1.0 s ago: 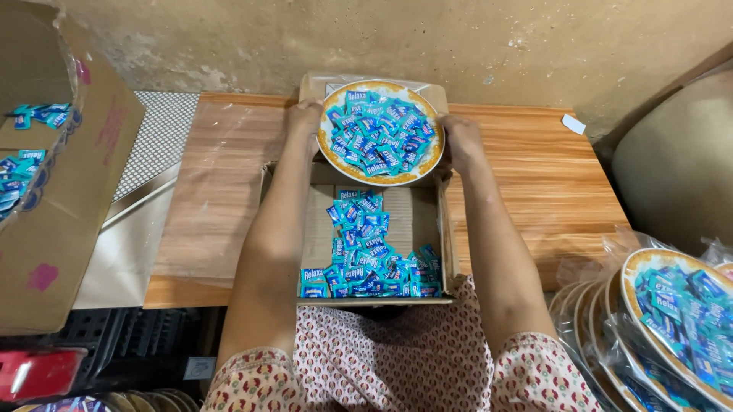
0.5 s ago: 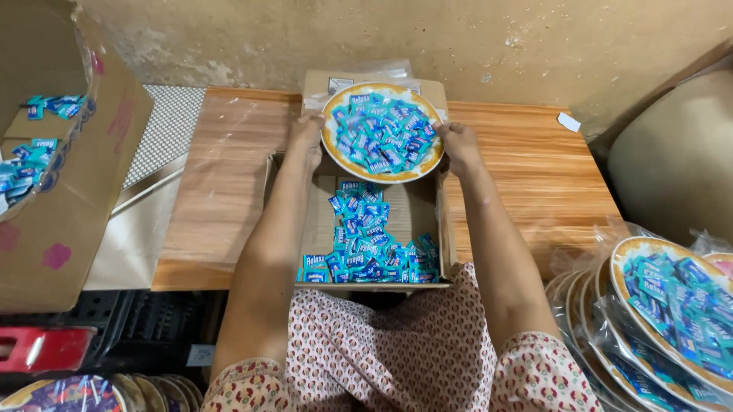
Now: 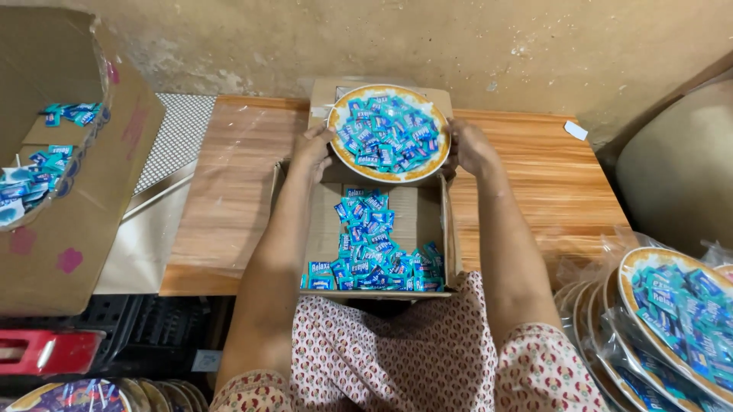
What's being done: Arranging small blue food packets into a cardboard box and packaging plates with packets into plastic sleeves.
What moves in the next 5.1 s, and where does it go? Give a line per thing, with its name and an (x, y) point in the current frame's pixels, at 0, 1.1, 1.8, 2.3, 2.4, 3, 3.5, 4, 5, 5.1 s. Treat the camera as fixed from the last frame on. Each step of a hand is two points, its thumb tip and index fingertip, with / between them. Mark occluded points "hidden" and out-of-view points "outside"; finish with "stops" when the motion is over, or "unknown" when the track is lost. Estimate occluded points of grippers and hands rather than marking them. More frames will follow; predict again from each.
orange-rimmed plate of blue packets: (388, 133) (376, 116) (373, 114) (366, 99) (364, 95) (362, 106) (365, 104) (376, 112) (384, 130) (388, 139)
clear plastic sleeve: (387, 130) (374, 120) (372, 123) (363, 123) (362, 122) (362, 138) (370, 136) (379, 148) (383, 149) (387, 149)
left hand: (338, 124)/(328, 122) (334, 143)/(337, 157) (341, 154)/(343, 158) (335, 189)/(341, 183) (337, 192)/(342, 187) (319, 153)/(310, 136) (333, 126)/(322, 119) (335, 138)/(324, 129) (345, 137)/(336, 131) (347, 144)/(337, 138)
right hand: (445, 122)/(439, 129) (409, 144)/(418, 146) (409, 144)/(419, 138) (393, 129)/(400, 123) (399, 128)/(403, 125) (411, 206)/(392, 176) (421, 120)/(428, 112) (443, 131)/(443, 126) (364, 202)/(357, 188) (373, 190)/(373, 181)

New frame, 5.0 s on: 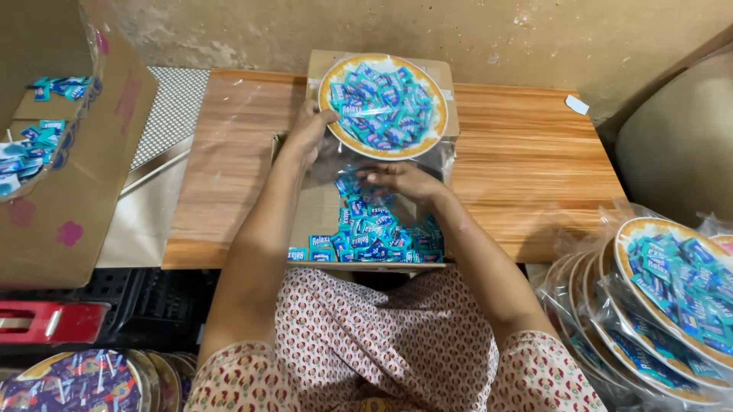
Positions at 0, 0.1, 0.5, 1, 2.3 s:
orange-rimmed plate of blue packets: (383, 105) (387, 114) (418, 140) (510, 139) (505, 177)
clear plastic sleeve: (381, 125) (386, 125) (417, 146) (510, 145) (505, 178)
left hand: (343, 113)/(332, 107) (345, 120)/(334, 114) (365, 138)/(355, 128) (465, 115)/(455, 102) (433, 136)/(434, 100)
right hand: (362, 180)/(355, 166) (371, 168)/(371, 159) (426, 143)/(408, 135) (587, 152)/(551, 122) (490, 139)/(509, 120)

